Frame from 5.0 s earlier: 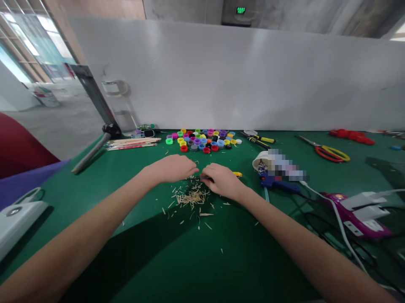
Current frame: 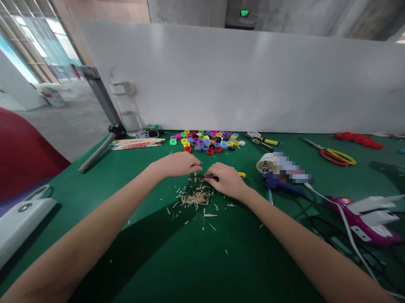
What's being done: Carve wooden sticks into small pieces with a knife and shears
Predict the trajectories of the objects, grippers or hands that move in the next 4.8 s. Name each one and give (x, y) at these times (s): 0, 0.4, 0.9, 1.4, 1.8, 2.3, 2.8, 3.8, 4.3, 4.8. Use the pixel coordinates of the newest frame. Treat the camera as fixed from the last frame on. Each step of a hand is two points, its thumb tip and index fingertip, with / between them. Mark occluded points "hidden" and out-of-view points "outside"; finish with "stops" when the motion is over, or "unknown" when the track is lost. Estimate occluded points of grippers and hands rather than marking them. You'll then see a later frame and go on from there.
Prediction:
right hand: (206, 180)/(208, 180) (206, 180)/(208, 180) (206, 182)/(209, 183) (206, 179)/(209, 180) (205, 181)/(208, 181) (206, 179)/(209, 181) (205, 179)/(208, 179) (207, 180)/(210, 181) (206, 180)/(208, 180) (210, 186)/(211, 188)

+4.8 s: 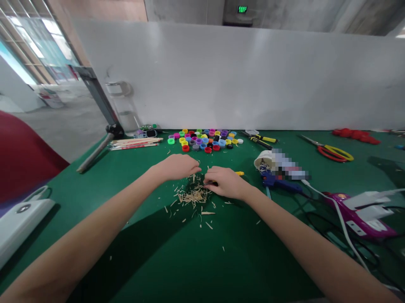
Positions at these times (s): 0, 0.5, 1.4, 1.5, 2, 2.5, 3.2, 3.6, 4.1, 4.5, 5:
left hand: (201, 169)/(190, 174) (200, 171)/(191, 175) (199, 170)/(186, 176) (199, 170)/(186, 176) (201, 172)/(189, 178) (199, 169)/(186, 176) (200, 169)/(187, 176) (199, 169)/(188, 176) (198, 174)/(192, 178) stops

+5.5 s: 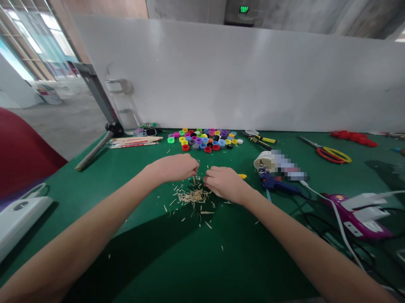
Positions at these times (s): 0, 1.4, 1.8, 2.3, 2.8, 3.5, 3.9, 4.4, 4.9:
yellow utility knife: (241, 176) (238, 172) stops
right hand: (207, 183)/(209, 185) (205, 182)/(207, 183) stops

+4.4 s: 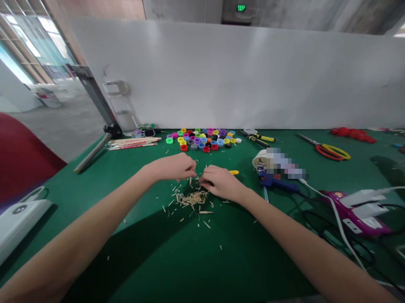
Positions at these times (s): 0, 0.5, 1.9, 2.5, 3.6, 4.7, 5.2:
left hand: (196, 175)/(185, 178) (196, 176)/(186, 179) (197, 176)/(185, 178) (197, 176)/(185, 178) (195, 173)/(184, 177) (190, 172)/(185, 176) (189, 171)/(185, 175)

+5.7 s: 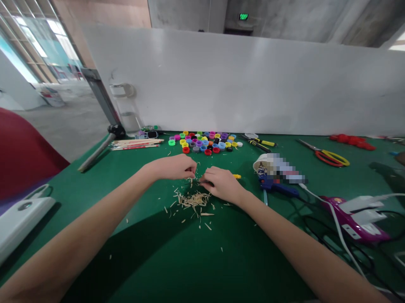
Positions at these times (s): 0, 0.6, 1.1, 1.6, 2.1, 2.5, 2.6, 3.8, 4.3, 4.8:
right hand: (203, 184)/(203, 184) (202, 183)/(203, 184) (201, 184)/(203, 183) (201, 185)/(201, 184) (204, 186)/(201, 184) (203, 182)/(199, 177) (203, 182)/(200, 178) (204, 180)/(204, 178) stops

